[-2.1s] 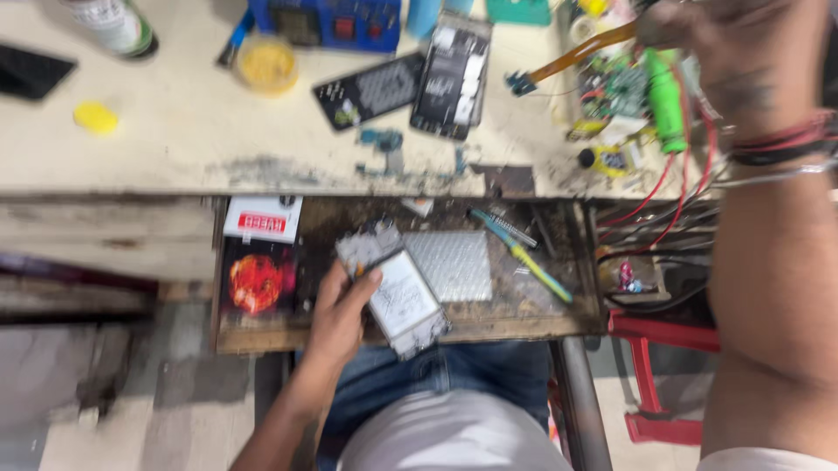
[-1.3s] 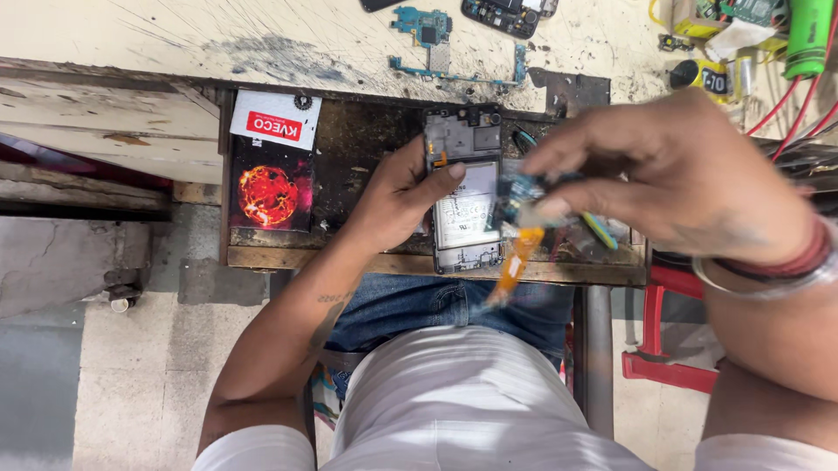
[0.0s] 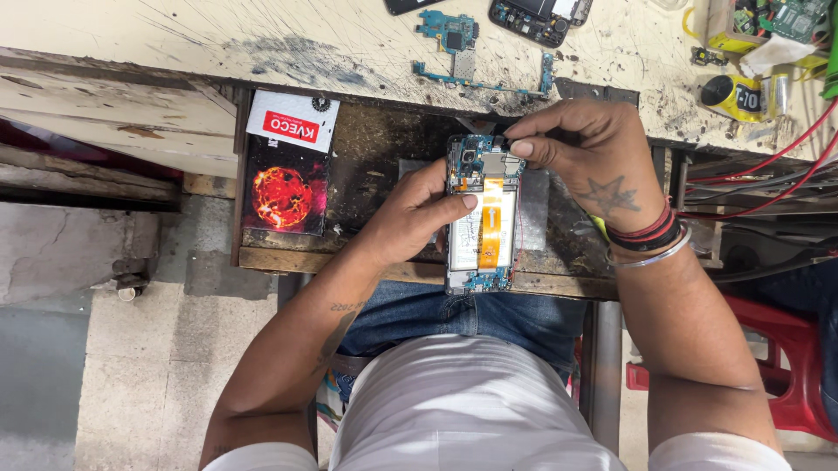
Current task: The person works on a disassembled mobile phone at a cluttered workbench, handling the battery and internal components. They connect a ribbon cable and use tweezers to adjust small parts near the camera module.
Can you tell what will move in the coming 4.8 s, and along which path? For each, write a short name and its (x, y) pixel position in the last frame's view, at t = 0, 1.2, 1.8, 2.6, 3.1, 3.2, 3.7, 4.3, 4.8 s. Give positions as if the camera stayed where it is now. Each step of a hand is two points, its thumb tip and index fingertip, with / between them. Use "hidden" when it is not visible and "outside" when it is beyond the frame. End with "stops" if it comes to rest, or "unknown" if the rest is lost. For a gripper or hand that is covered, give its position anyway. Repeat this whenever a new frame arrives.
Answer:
opened phone chassis with white battery: (481, 216) (487, 211) (486, 210) (488, 224) (488, 221) (488, 221) (495, 222) stops
left hand: (473, 201)/(489, 171) (458, 164)/(484, 170) (461, 163)/(484, 170) (463, 163)/(478, 193) (463, 161)/(482, 188) (465, 163)/(481, 189) (482, 198)/(497, 189) stops
right hand: (517, 147)/(516, 132) (508, 147)/(514, 118) (517, 150)/(524, 117) (501, 179)/(503, 155) (501, 178)/(503, 155) (501, 178)/(504, 156) (509, 175)/(510, 153) stops

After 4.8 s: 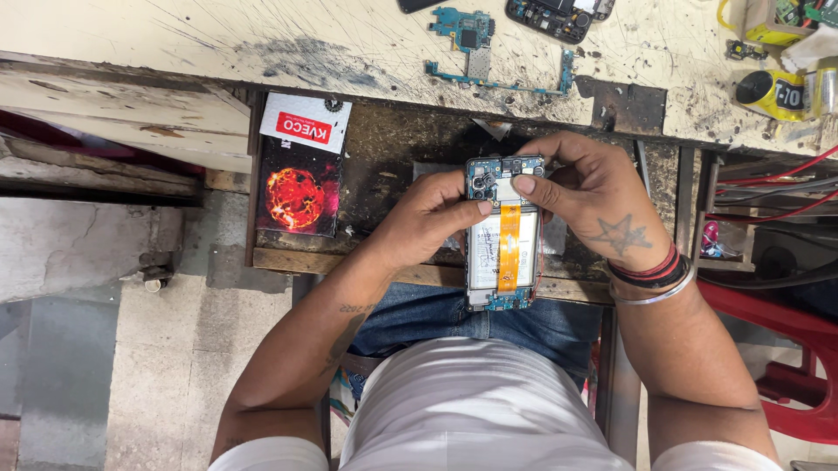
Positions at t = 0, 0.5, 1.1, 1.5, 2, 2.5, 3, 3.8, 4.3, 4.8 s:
right hand: (518, 184)/(518, 162) (518, 183)/(516, 159) (498, 186)/(497, 162) (494, 176)/(487, 154) (491, 173)/(490, 156) (495, 177)/(490, 153) (495, 166)/(495, 154) (493, 162)/(500, 154) (493, 163)/(502, 155) (514, 181)/(506, 163)

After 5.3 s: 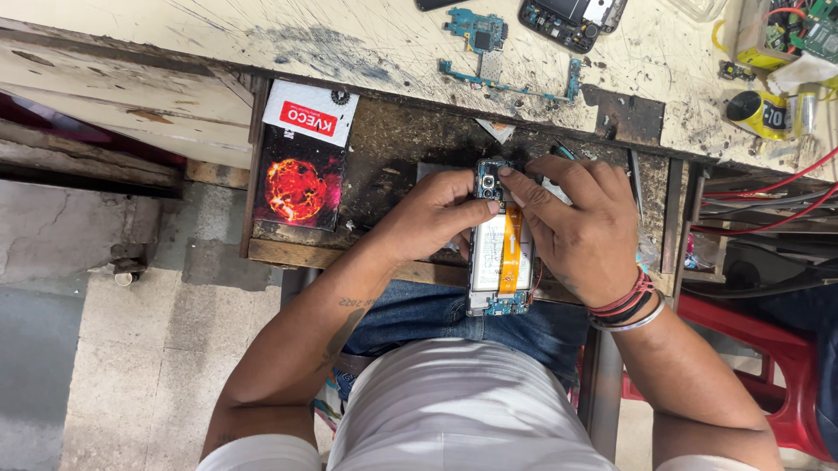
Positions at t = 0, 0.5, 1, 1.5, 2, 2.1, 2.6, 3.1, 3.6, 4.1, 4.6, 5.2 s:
left hand: (494, 207)/(501, 208) (492, 208)/(500, 208) (487, 189)/(499, 207) (477, 173)/(498, 201) (476, 174)/(496, 203) (475, 173)/(495, 203) (473, 172)/(494, 201) (472, 168)/(494, 201) (478, 170)/(500, 190) (478, 168)/(496, 191) (480, 173)/(497, 193) (481, 171)/(501, 195)
right hand: (528, 203)/(503, 172) (528, 209)/(502, 173) (529, 202)/(507, 173) (520, 210)/(502, 175) (517, 211)/(500, 174) (515, 209)/(500, 174) (516, 206)/(501, 174) (519, 205)/(499, 169) (529, 212)/(497, 164) (524, 212)/(498, 161) (524, 223)/(501, 166) (530, 209)/(508, 166)

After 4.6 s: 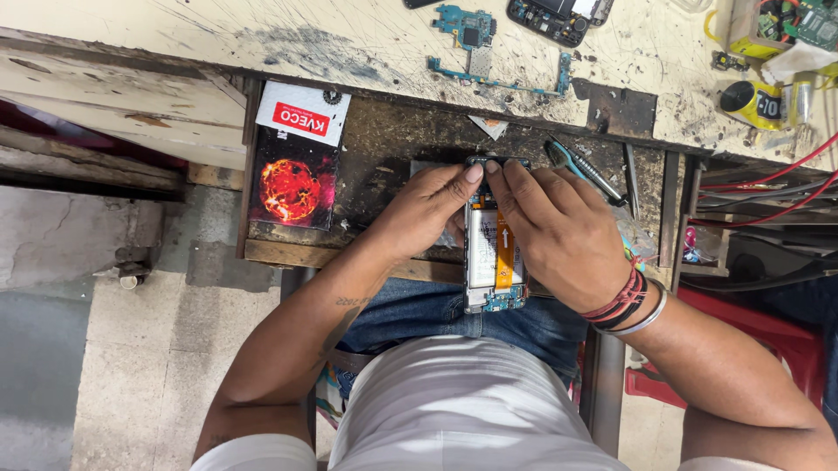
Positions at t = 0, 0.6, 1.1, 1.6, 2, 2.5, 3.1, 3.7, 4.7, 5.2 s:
right hand: (516, 221)/(492, 164) (522, 207)/(499, 164) (529, 215)/(498, 162) (528, 213)/(498, 160) (524, 222)/(498, 167) (522, 221)/(499, 168) (532, 210)/(503, 167) (529, 211)/(502, 165) (528, 217)/(499, 168) (523, 218)/(497, 164)

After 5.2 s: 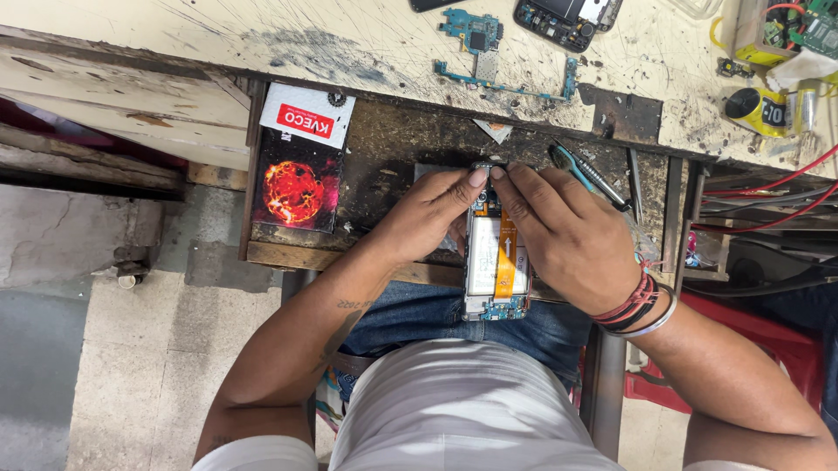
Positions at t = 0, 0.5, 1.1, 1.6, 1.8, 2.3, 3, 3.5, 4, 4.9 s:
left hand: (477, 176)/(496, 197) (496, 214)/(495, 215) stops

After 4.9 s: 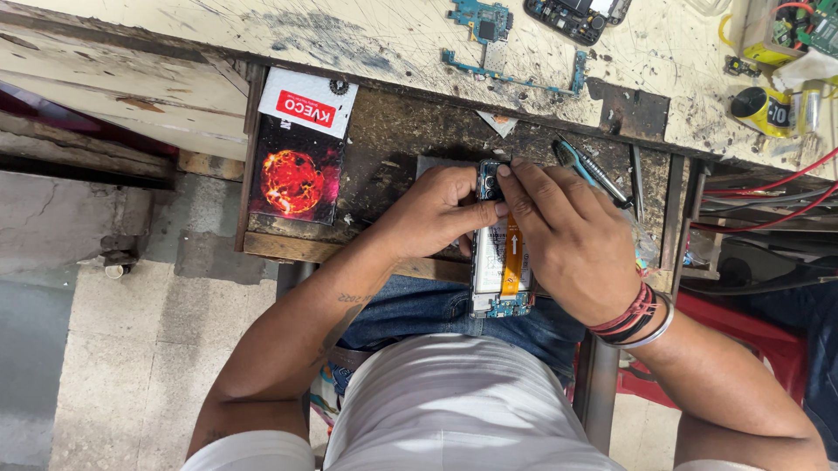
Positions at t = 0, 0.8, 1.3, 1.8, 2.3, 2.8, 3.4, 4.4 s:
opened phone chassis with white battery: (501, 241) (502, 239) (505, 241) (510, 211) (517, 177) (514, 180) (479, 202) (476, 181)
blue phone motherboard with orange ribbon cable: (509, 204) (509, 204) (514, 203) (513, 173) (510, 150) (504, 156) (450, 193) (448, 176)
left hand: (503, 209)/(504, 208) (501, 208)/(504, 203) (505, 209)/(507, 207) (503, 187)/(510, 182) (494, 197)/(483, 142) (419, 157)/(421, 113) (402, 224)/(387, 125) (409, 210)/(419, 193)
right hand: (525, 222)/(505, 169) (520, 219)/(506, 166) (530, 212)/(510, 170) (521, 249)/(563, 167) (512, 244)/(560, 147) (517, 241)/(547, 150) (515, 256)/(496, 162) (498, 233)/(512, 150)

